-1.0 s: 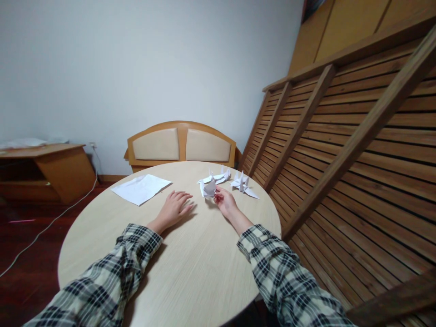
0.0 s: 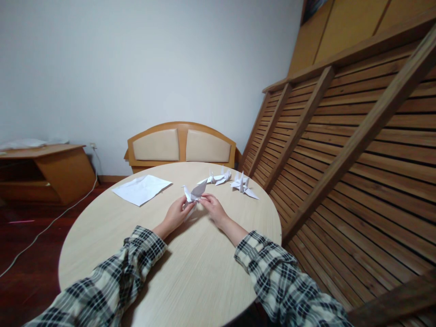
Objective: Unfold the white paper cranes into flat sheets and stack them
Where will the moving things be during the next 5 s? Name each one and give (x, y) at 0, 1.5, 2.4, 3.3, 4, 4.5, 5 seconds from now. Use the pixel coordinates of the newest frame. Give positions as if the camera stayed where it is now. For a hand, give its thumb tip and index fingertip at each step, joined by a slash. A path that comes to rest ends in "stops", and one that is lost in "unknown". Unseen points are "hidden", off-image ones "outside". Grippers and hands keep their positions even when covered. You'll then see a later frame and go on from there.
white origami paper crane: (196, 193) (195, 199) (195, 205) (190, 208) (190, 208) (194, 199) (196, 201)
right hand: (199, 199)/(200, 197) (200, 198)/(197, 198) (199, 200)/(200, 205) (196, 200)/(196, 205) (197, 204)/(197, 207) (199, 201)/(199, 203) (198, 202)/(200, 195)

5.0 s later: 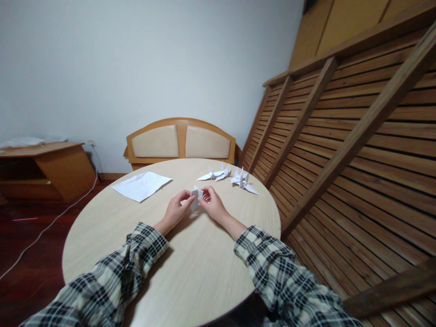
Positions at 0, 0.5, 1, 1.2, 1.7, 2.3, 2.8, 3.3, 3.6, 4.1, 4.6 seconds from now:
white origami paper crane: (196, 197) (195, 198) (194, 201) (193, 202) (193, 206) (200, 201) (200, 201) (193, 192) (194, 195) stops
left hand: (195, 197)/(194, 199) (194, 196)/(190, 194) (193, 196)/(194, 189) (191, 195)/(193, 190) (192, 196)/(195, 198) (198, 204)/(194, 185) (196, 203)/(198, 199) (194, 195)/(191, 200) (195, 197)/(193, 200) (195, 199)/(194, 199) (198, 203)/(197, 196)
right hand: (198, 198)/(199, 191) (197, 197)/(200, 195) (198, 195)/(196, 195) (196, 198)/(195, 196) (197, 199)/(197, 199) (203, 193)/(206, 190) (203, 195)/(199, 194) (203, 193)/(203, 188) (198, 195)/(200, 190) (200, 199)/(195, 197) (202, 200)/(194, 200)

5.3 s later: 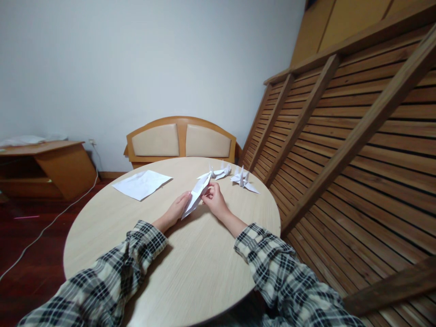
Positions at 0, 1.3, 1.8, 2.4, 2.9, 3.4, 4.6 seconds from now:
left hand: (193, 194)/(196, 197) (196, 197)/(195, 196) (193, 193)/(190, 192) (198, 200)/(194, 193) (191, 194)/(189, 189) (192, 194)/(187, 189) (189, 195)/(185, 186)
right hand: (200, 196)/(206, 187) (193, 205)/(193, 197) (196, 195)/(200, 196) (199, 193)/(202, 195) (200, 193)/(204, 193) (198, 200)/(200, 194) (200, 193)/(200, 195)

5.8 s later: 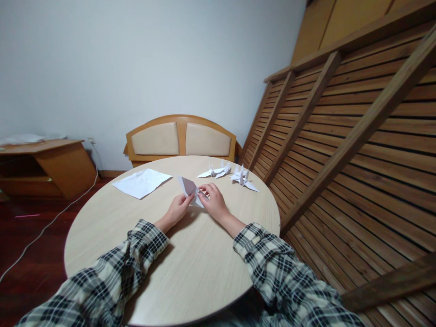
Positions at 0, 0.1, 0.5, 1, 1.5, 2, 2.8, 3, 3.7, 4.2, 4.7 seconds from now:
left hand: (196, 195)/(194, 201) (196, 195)/(193, 203) (194, 193)/(193, 199) (194, 191)/(191, 202) (195, 197)/(189, 184) (193, 193)/(190, 193) (189, 192)/(187, 195) (190, 192)/(188, 195) (190, 193)/(189, 190) (191, 190)/(191, 189) (192, 193)/(192, 194)

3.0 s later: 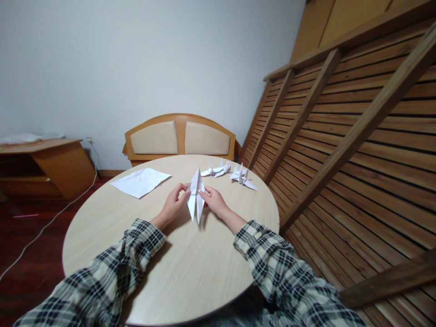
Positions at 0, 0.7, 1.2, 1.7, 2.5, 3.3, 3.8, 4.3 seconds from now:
white origami paper crane: (196, 195) (194, 196) (194, 196) (193, 197) (187, 197) (187, 191) (185, 194) (197, 188)
left hand: (189, 191)/(187, 194) (189, 192)/(188, 189) (190, 189)/(191, 188) (191, 192)/(191, 193) (189, 189)/(189, 191) (180, 184)/(180, 189) (183, 190)/(186, 194) (181, 191)/(184, 193)
right hand: (197, 192)/(197, 193) (202, 197)/(192, 192) (203, 196)/(193, 194) (207, 194)/(197, 181) (200, 192)/(198, 193) (203, 187)/(204, 195) (202, 194)/(202, 187) (206, 186)/(205, 191)

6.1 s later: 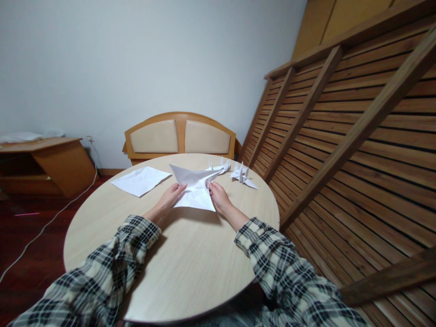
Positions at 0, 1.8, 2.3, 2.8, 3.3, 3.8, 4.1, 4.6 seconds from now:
white origami paper crane: (195, 188) (193, 186) (191, 188) (188, 187) (192, 194) (194, 198) (194, 198) hidden
left hand: (186, 186)/(186, 189) (178, 185)/(177, 191) (175, 187)/(171, 193) (168, 181)/(171, 186) (174, 182)/(174, 190) (178, 183)/(178, 191) (177, 182)/(177, 188) unknown
right hand: (207, 183)/(208, 188) (214, 183)/(214, 186) (216, 183)/(216, 185) (210, 183)/(212, 184) (210, 179)/(210, 179) (217, 179)/(213, 180) (224, 177)/(214, 180) (230, 178)/(219, 179)

